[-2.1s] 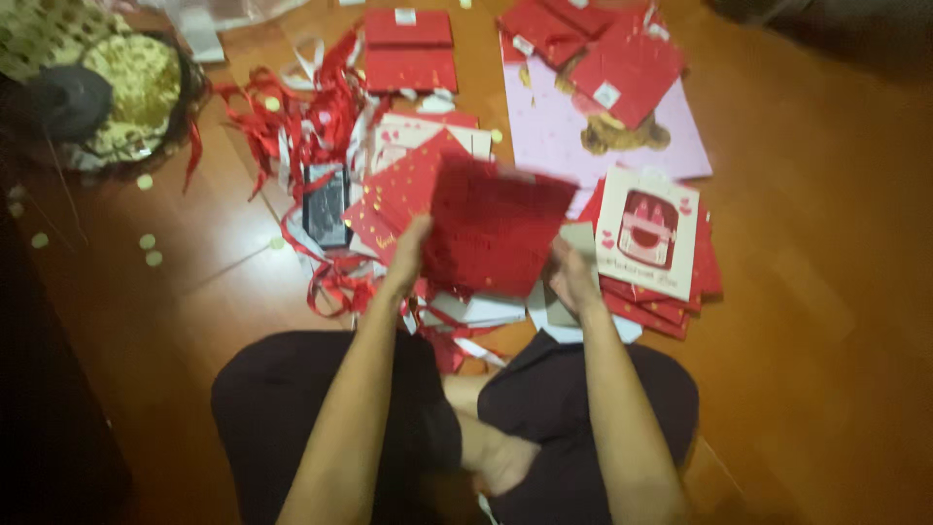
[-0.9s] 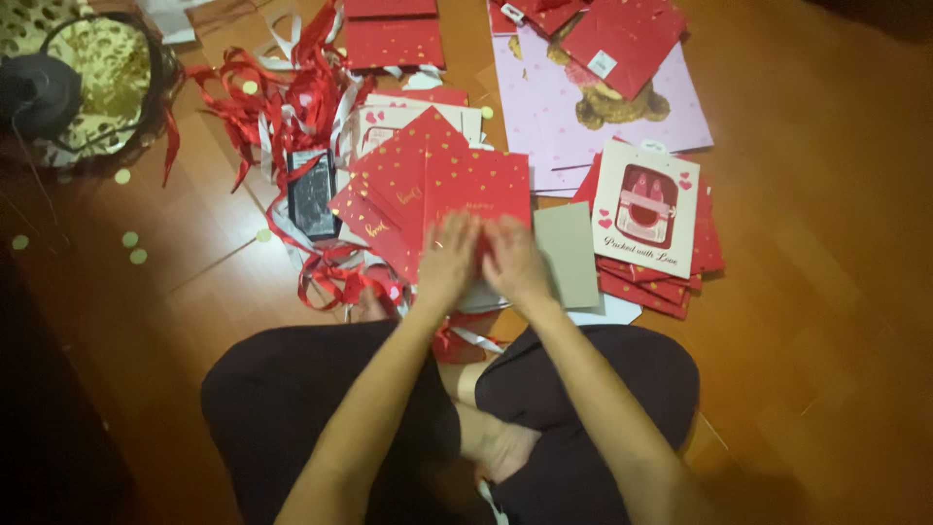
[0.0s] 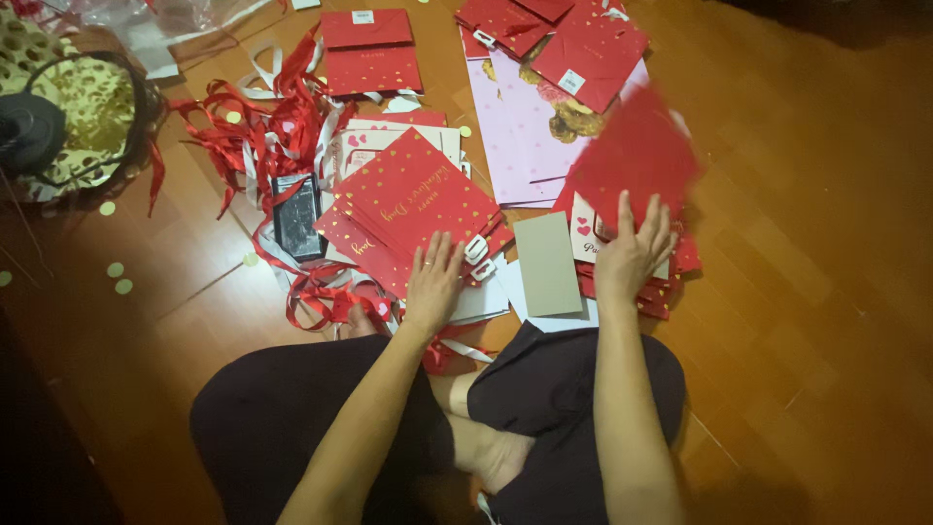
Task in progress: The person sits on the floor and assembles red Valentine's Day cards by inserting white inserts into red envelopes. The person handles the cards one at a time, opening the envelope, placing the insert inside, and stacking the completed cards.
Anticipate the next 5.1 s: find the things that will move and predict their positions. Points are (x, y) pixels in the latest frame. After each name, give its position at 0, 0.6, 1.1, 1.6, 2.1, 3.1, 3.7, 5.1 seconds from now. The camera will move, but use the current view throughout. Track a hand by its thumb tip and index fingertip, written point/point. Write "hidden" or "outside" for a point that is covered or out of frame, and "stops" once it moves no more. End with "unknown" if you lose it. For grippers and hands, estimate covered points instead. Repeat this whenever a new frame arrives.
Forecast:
red gold-dotted Valentine's paper bag: (634, 163) (637, 228) stops
red gold-dotted Valentine's paper bag: (418, 201) (429, 207) (427, 225) (432, 224) (463, 229) (449, 287) (456, 299) (485, 256)
grey and white cardboard insert: (547, 264) (547, 264) (547, 264) (547, 264) (547, 264) (547, 264) (547, 264) (531, 295)
left hand: (461, 276)/(459, 238) (451, 276)/(446, 260) (444, 285)/(440, 278) (462, 279)/(465, 260) (467, 259)/(475, 242) (488, 333)/(495, 308) (460, 302)/(477, 282) (445, 247)/(451, 226)
right hand: (610, 238)/(615, 200) (497, 277)/(497, 265) (446, 343)/(444, 336) (447, 348)/(445, 342) (465, 354)/(463, 350) (489, 343)/(491, 336) (448, 286)/(454, 270) (523, 274)/(539, 251)

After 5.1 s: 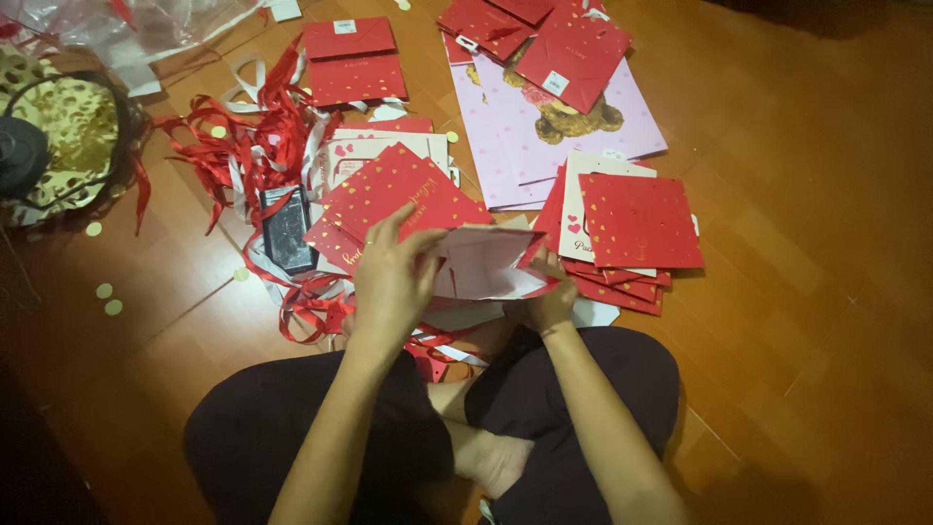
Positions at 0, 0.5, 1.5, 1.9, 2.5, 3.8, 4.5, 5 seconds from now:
red gold-dotted Valentine's paper bag: (474, 264) (463, 263) (464, 260) (450, 263) (480, 273) (472, 261) (470, 268) (477, 269)
grey and white cardboard insert: (523, 299) (582, 259) (481, 268) (461, 260) hidden (472, 276) hidden hidden
left hand: (434, 257)/(438, 235) (429, 269)/(436, 233) (447, 263)/(424, 228) (404, 271)/(390, 226) (407, 308)/(413, 243) (441, 309)/(390, 214) (427, 296)/(404, 232) (414, 297)/(402, 246)
right hand: (515, 278)/(530, 254) (590, 259)/(606, 260) (518, 292)/(521, 269) (504, 257)/(493, 246) (445, 280)/(446, 280) (543, 301)/(578, 242) (491, 280)/(503, 229) (500, 273)/(503, 244)

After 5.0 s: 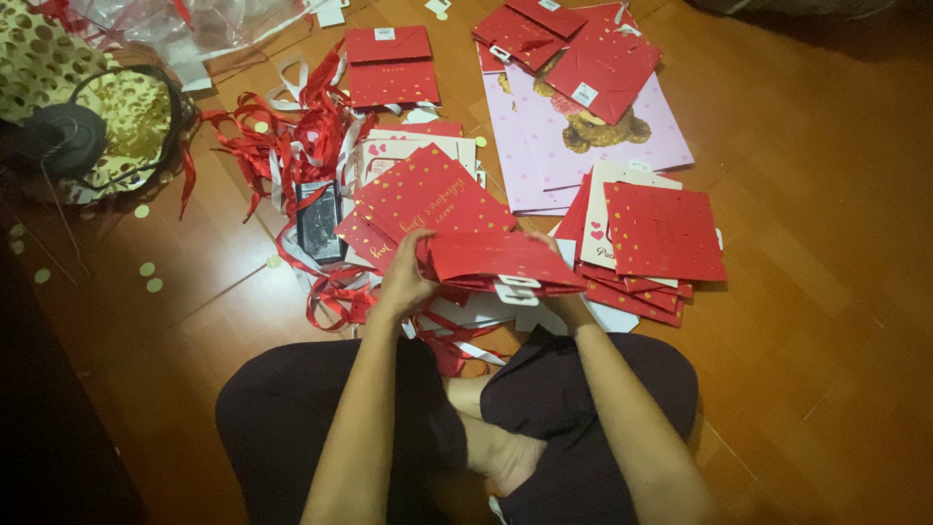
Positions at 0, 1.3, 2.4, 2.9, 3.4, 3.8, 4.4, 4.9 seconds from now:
red gold-dotted Valentine's paper bag: (499, 264) (544, 248) (518, 290) (534, 282) (531, 307) (562, 317) (549, 329) (518, 293)
left hand: (437, 287)/(428, 237) (482, 271)/(466, 240) (457, 254)/(455, 241) (456, 246)/(468, 232) (458, 249)/(469, 235) (480, 275)/(482, 243) (492, 295)/(497, 273) (459, 261)/(472, 255)
right hand: (521, 270)/(525, 242) (549, 248)/(541, 240) (562, 326)/(556, 311) (513, 297)/(508, 272) (503, 298)/(498, 276) (541, 302)/(537, 281) (571, 382)/(563, 361) (511, 383)/(524, 301)

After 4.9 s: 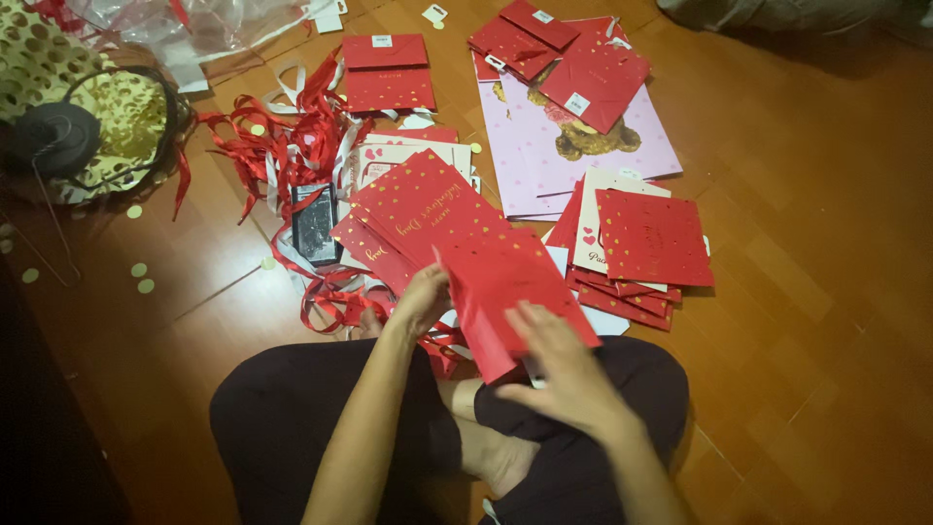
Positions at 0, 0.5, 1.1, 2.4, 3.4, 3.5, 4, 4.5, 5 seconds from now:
red gold-dotted Valentine's paper bag: (513, 302) (476, 265) (490, 263) (636, 230) (622, 228) stops
red gold-dotted Valentine's paper bag: (426, 213) (426, 213) (426, 213) (426, 213) (432, 211) (433, 211) (431, 209) (495, 168) (494, 228)
left hand: (455, 271)/(467, 264) (421, 254)/(425, 252) (470, 287)/(426, 209) (466, 274)/(469, 260) (456, 272)/(452, 270) (458, 272)/(451, 269) (458, 265)/(459, 259) (487, 270)/(470, 242) (447, 263)/(454, 231)
right hand: (507, 391)/(519, 310) (491, 324)/(473, 286) (553, 296)/(539, 282) (607, 258)/(603, 232) (492, 284)/(491, 264) (491, 280)/(495, 257) (492, 265)/(487, 249) (519, 252)/(512, 251) (511, 303)/(514, 296)

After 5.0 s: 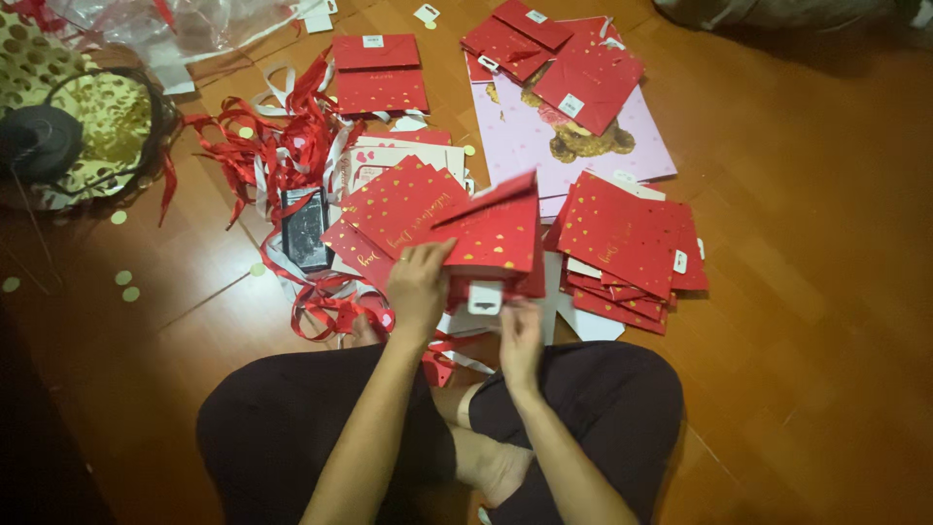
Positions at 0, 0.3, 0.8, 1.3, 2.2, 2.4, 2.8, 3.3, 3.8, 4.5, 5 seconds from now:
red gold-dotted Valentine's paper bag: (488, 236) (461, 248) (470, 262) (423, 288) (457, 291) (435, 269) (430, 280) (390, 286) (459, 281) (455, 289) (474, 284)
grey and white cardboard insert: (542, 299) (542, 299) hidden hidden (532, 286) (533, 285) (509, 273) (469, 290) hidden hidden hidden
left hand: (441, 268)/(448, 236) (460, 277)/(469, 248) (495, 317)/(514, 282) (434, 261)/(447, 241) (424, 266)/(439, 256) (419, 265)/(431, 241) (418, 274)/(439, 241) (416, 266)/(391, 219) (446, 296)/(474, 252) (430, 304)/(467, 259) (437, 306)/(466, 262)
right hand: (506, 309)/(509, 301) (501, 317)/(493, 305) (493, 301)/(496, 288) (514, 279)/(502, 278) (523, 308)/(551, 262) (549, 281)/(554, 258) (534, 280)/(543, 265) (520, 315)/(503, 290) (470, 278)/(470, 273) (476, 278)/(475, 271) (455, 284)/(456, 274)

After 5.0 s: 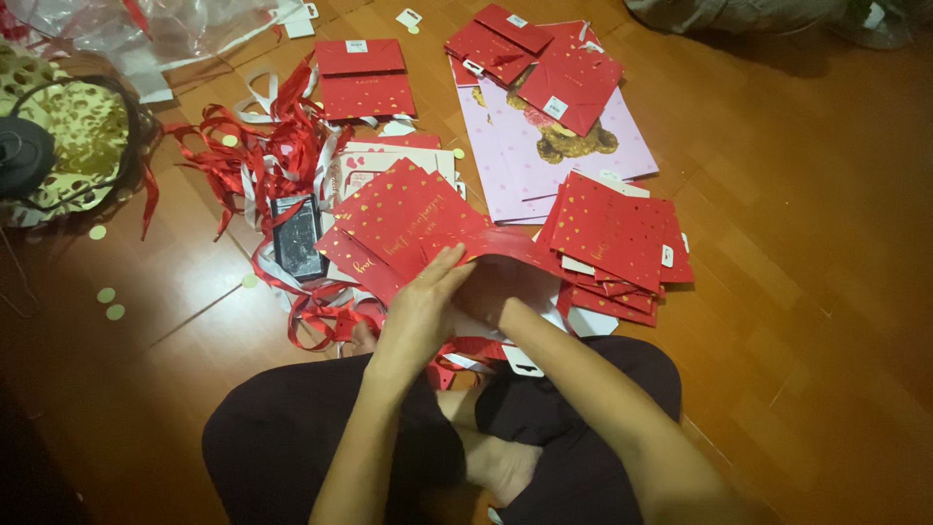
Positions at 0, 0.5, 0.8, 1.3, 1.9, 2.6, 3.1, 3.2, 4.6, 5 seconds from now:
red gold-dotted Valentine's paper bag: (496, 284) (502, 272) (498, 252) (463, 249) (463, 263) (455, 289) (460, 292) (460, 287) (497, 232) (512, 252)
left hand: (441, 310)/(469, 265) (452, 277)/(458, 259) (464, 286)/(438, 232) (452, 281)/(406, 220) (443, 288)/(416, 237) (393, 261)/(405, 251) (404, 283)/(409, 283) (407, 277)/(407, 278) (460, 282)/(436, 242) (478, 303)/(467, 281)
right hand: (450, 289)/(451, 278) (476, 275)/(476, 262) (593, 278)/(589, 250) (506, 284)/(517, 248) (494, 287)/(503, 250) (513, 288)/(498, 267) (511, 274)/(498, 270) (508, 279)/(499, 272) (527, 266)/(510, 259) (533, 259)/(517, 246)

